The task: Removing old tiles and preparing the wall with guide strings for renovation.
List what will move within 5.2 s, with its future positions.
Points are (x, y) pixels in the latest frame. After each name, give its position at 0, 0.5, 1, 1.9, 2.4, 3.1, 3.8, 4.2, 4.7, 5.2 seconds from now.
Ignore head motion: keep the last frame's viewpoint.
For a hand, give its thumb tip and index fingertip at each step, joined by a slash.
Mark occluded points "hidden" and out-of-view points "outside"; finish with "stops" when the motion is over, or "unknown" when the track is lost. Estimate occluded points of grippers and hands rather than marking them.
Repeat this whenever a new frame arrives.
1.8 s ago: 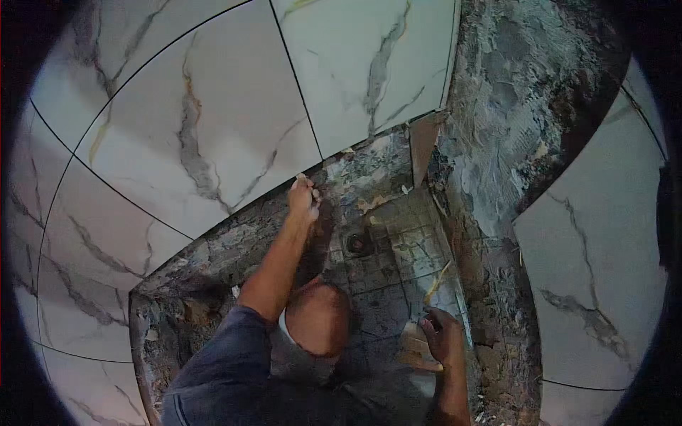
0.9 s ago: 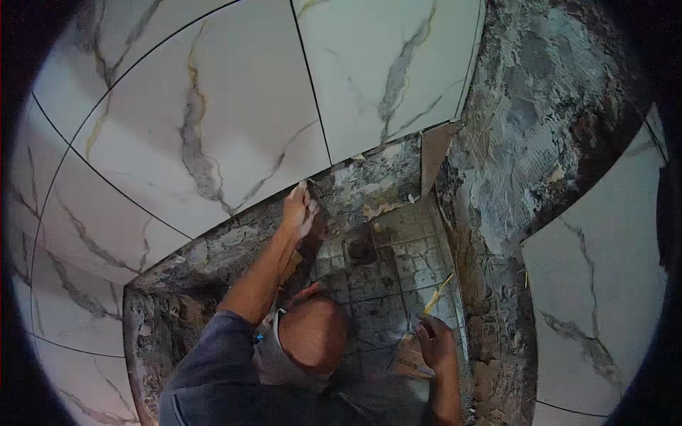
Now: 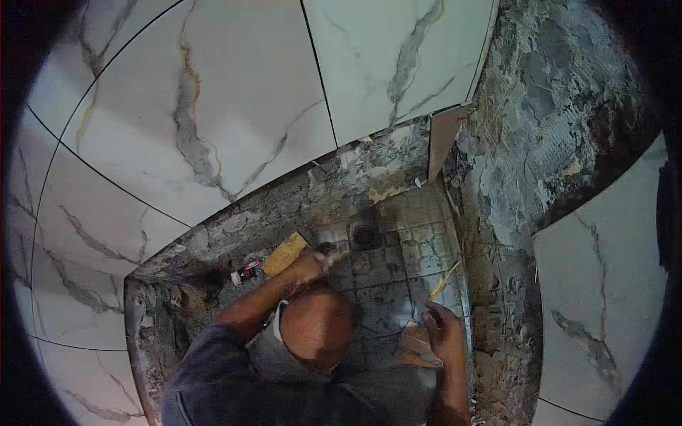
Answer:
left hand: (324, 245)/(322, 255) (312, 162)/(323, 166) (317, 164)/(322, 169) (489, 212)/(492, 216) (487, 157)/(490, 160) (499, 297)/(495, 298) (542, 327)/(537, 327) (454, 168)/(451, 171) (306, 176)/(304, 179) (265, 298)/(264, 293)
right hand: (427, 317)/(431, 308) (423, 323)/(429, 311) (424, 325)/(430, 312) outside (356, 424)/(351, 424) (348, 421)/(345, 423) outside outside (427, 372)/(443, 357) (439, 311)/(441, 302)

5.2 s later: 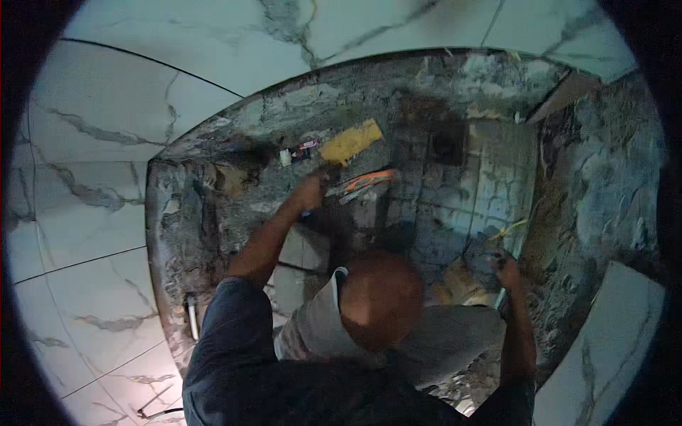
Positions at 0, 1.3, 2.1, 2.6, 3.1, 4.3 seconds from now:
claw hammer with orange handle: (350, 186) (478, 143) (481, 132) (477, 140) (494, 147) (468, 171)
long steel nail: (449, 52) (449, 52) (449, 52) (449, 52) (449, 52) (447, 117)
left hand: (326, 190)/(325, 183) (465, 113)/(460, 121) (472, 108)/(471, 110) (476, 103)/(470, 108) (488, 113)/(468, 110) (475, 155)/(471, 164)
right hand: (494, 264)/(499, 255) (480, 196)/(487, 196) (488, 182)/(498, 172) (543, 166)/(594, 145) (498, 200)/(533, 175) (474, 215)/(484, 205)

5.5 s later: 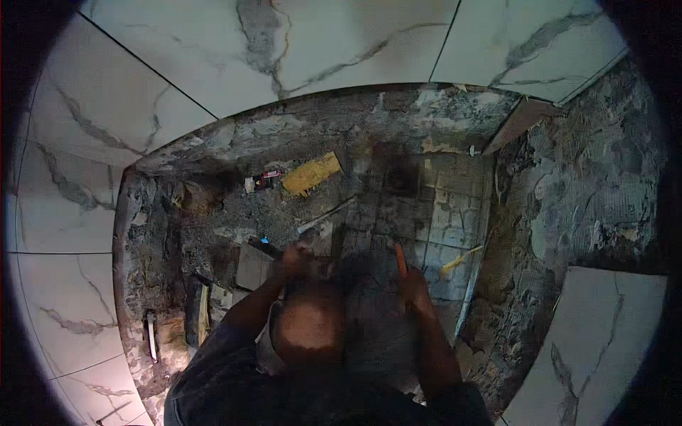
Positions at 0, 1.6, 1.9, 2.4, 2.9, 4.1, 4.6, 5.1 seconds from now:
claw hammer with orange handle: (399, 251) (376, 224) (421, 238) (350, 218) (225, 245) (175, 238) (167, 239) (168, 237)
left hand: (312, 251)/(312, 251) (307, 204)/(304, 207) (300, 230)/(293, 227) (186, 260)/(187, 262) (188, 246)/(199, 258) (162, 226)/(164, 227) (161, 222)/(165, 226) (166, 222)/(170, 226)
right hand: (398, 276)/(402, 278) (410, 268)/(412, 270) (407, 260)/(417, 265) (357, 245)/(372, 247) (237, 263)/(255, 260) (182, 257)/(193, 246) (161, 244)/(170, 218) (164, 257)/(171, 224)

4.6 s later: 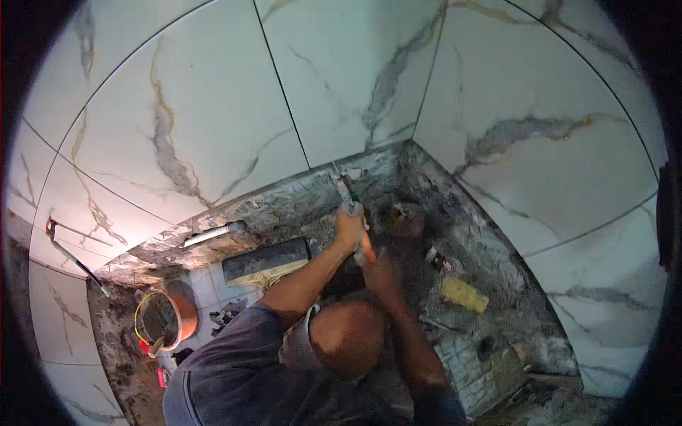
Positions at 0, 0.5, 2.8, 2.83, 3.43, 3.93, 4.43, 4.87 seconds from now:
claw hammer with orange handle: (361, 232) (359, 228) (315, 236) (315, 235) (323, 243) (318, 243) (319, 250) (316, 248)
long steel nail: (336, 168) (336, 168) (336, 168) (336, 168) (336, 168) (336, 168) (336, 168) (280, 199)
left hand: (359, 204)/(357, 210) (362, 209)/(358, 213) (310, 216)/(312, 225) (311, 217)/(312, 225) (323, 217)/(320, 219) (317, 211)/(314, 212) (312, 210)/(310, 215) (313, 224)/(313, 229)
right hand: (374, 246)/(397, 235) (352, 249)/(385, 233) (318, 274)/(333, 272) (318, 275)/(332, 272) (331, 256)/(355, 243) (304, 257)/(329, 234) (323, 233)/(347, 217) (328, 265)/(354, 251)

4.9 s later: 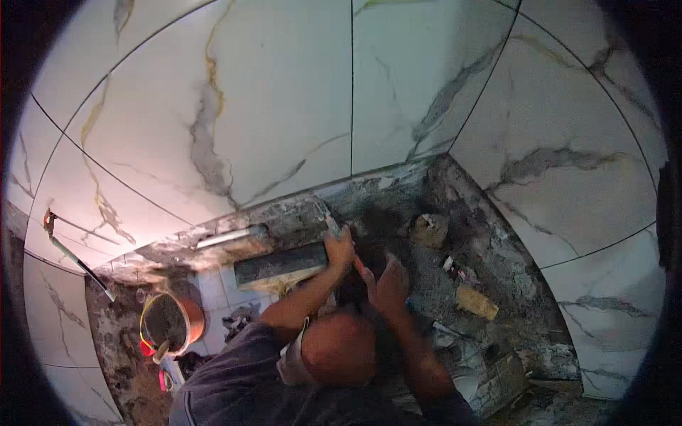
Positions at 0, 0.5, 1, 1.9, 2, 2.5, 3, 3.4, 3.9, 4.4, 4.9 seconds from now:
claw hammer with orange handle: (352, 253) (403, 297) (490, 372) (418, 415) (418, 416) (418, 415) (419, 415) (422, 416) outside outside outside
long steel nail: (317, 200) (387, 243) (447, 289) (523, 349) (517, 343) (529, 410) outside outside outside stops
left hand: (349, 228)/(347, 233) (377, 253)/(378, 255) (482, 378)/(483, 374) (520, 350)/(512, 344) (514, 345)/(506, 341) (530, 403)/(520, 404) outside outside outside stops
right hand: (366, 273)/(390, 259) (402, 327)/(411, 320) (468, 393)/(467, 389) (408, 420)/(414, 422) (408, 419)/(414, 421) (404, 425)/outside outside outside outside outside outside

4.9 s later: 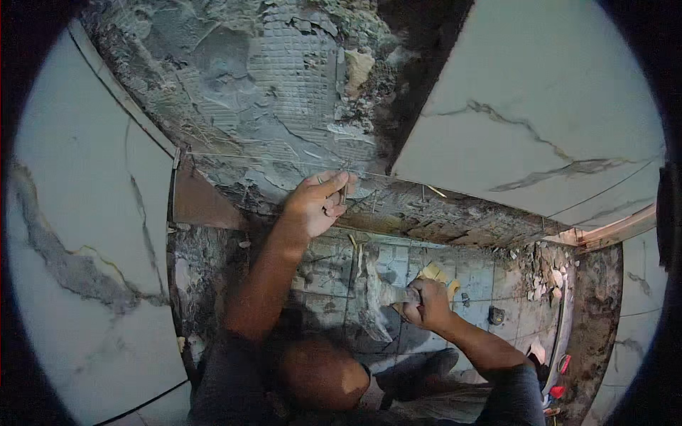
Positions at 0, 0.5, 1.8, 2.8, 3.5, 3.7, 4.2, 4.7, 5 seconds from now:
claw hammer with orange handle: (394, 295) (366, 275) (365, 268) (365, 260) (363, 260) (362, 259) (364, 255) (362, 275) (362, 261)
right hand: (402, 304)/(409, 290) (373, 290)/(389, 274) (369, 282)/(391, 273) (370, 277)/(391, 266) (369, 275)/(393, 266) (368, 277)/(388, 264) (372, 272)/(391, 259) (370, 286)/(386, 264) (372, 276)/(391, 267)

